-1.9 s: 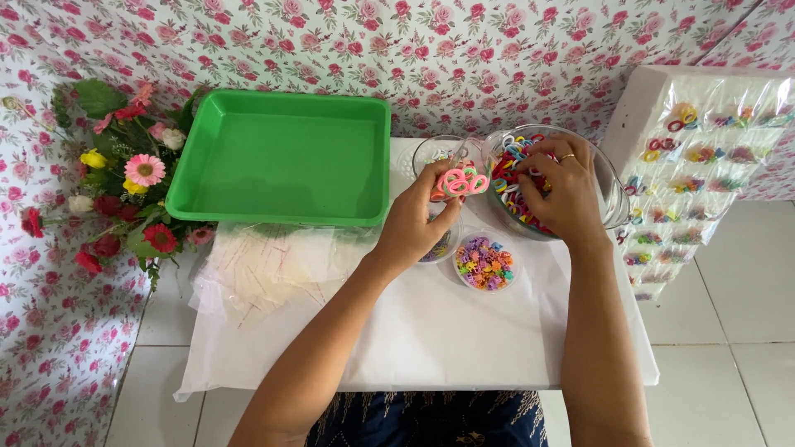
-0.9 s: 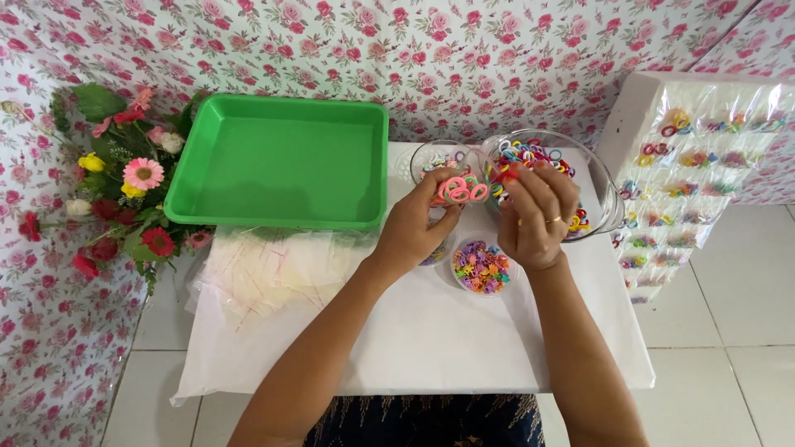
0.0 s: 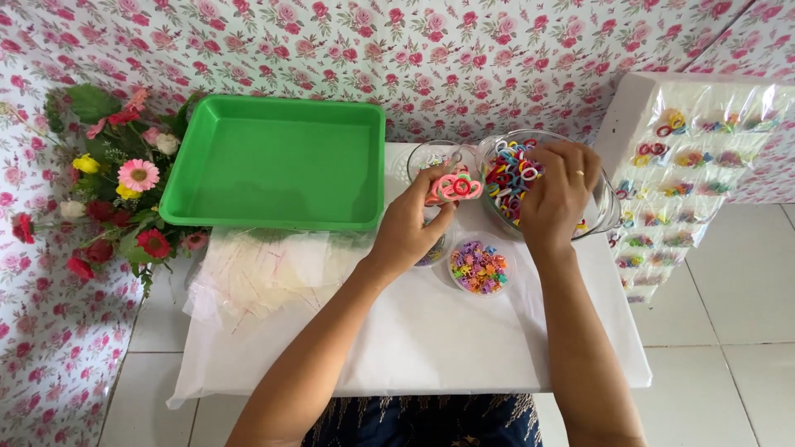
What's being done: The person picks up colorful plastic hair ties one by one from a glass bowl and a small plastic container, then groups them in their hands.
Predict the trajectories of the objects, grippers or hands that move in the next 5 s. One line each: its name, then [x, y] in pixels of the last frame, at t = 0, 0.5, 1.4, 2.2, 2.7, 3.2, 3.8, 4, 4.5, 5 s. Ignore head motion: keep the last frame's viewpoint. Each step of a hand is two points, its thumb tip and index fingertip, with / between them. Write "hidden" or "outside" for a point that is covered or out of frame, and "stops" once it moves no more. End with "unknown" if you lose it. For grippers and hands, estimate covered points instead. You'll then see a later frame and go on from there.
bunch of pink and green hair ties: [455, 187] [455, 187] [454, 188] [456, 189] [464, 198] [461, 196] [425, 168] [428, 169] [436, 172] [453, 180]
red hair tie: [462, 186] [461, 186] [462, 187] [465, 189] [475, 199] [467, 201] hidden hidden hidden hidden
red hair tie: hidden hidden hidden hidden [501, 183] [484, 183] hidden hidden hidden hidden
left hand: [452, 206]/[451, 174] [452, 205]/[450, 174] [452, 206]/[450, 175] [457, 208]/[455, 175] [461, 217]/[466, 183] [456, 218]/[461, 186] [437, 189]/[424, 157] [434, 190]/[425, 158] [436, 194]/[432, 163] [445, 203]/[445, 171]
right hand: [556, 165]/[526, 156] [505, 179]/[503, 173] [528, 166]/[511, 172] [536, 188]/[509, 190] [518, 190]/[500, 186] [504, 180]/[488, 177] [520, 175]/[503, 171] [513, 181]/[497, 170] [509, 183]/[494, 166] [531, 171]/[514, 149]

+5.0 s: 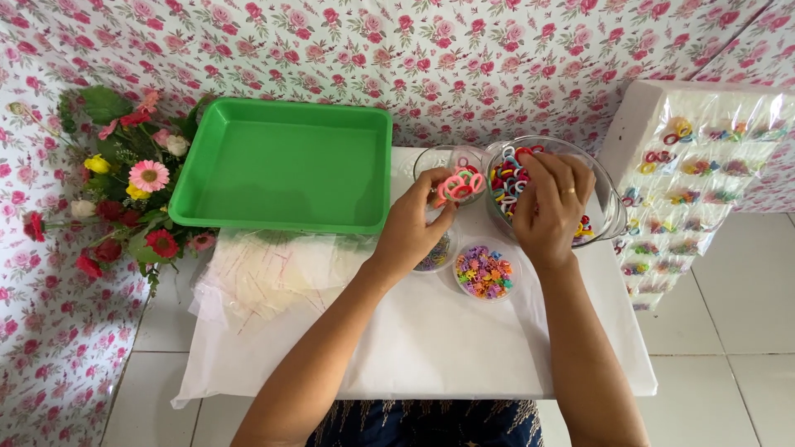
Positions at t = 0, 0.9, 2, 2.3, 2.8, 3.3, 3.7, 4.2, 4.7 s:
dark pink hair tie: hidden hidden hidden [518, 164] [470, 182] [471, 181] [465, 179] hidden hidden
right hand: [538, 177]/[520, 155] [544, 176]/[527, 160] [525, 179]/[511, 164] [528, 187]/[514, 167] [477, 225]/[468, 187] [486, 226]/[475, 188] [538, 169]/[519, 160] [500, 187]/[492, 174] [496, 186]/[493, 182]

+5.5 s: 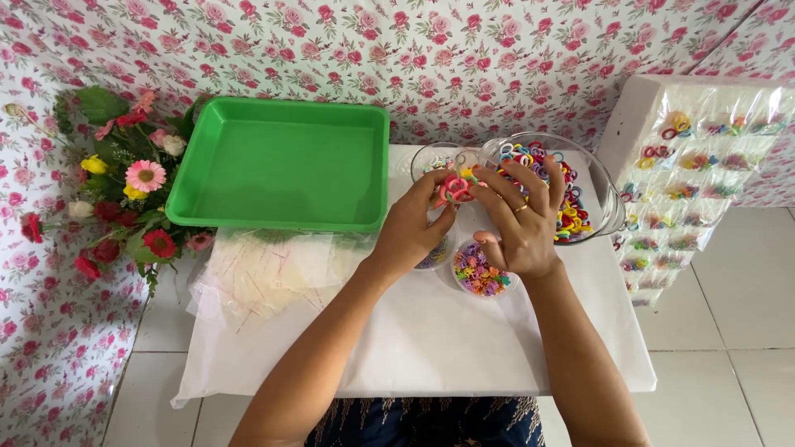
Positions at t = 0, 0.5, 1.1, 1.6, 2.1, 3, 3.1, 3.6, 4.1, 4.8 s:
light blue hair tie: hidden hidden hidden hidden [513, 160] [468, 178] [469, 178] [469, 178] [467, 177] [471, 182]
red hair tie: hidden hidden hidden hidden hidden hidden hidden hidden [537, 138] [476, 172]
right hand: [475, 241]/[472, 185] [545, 162]/[531, 145] [495, 178]/[498, 169] [501, 172]/[513, 157] [495, 215]/[500, 177] [537, 173]/[520, 168] [535, 175]/[519, 171] [528, 179]/[517, 172] [542, 162]/[529, 143] [506, 190]/[482, 179]

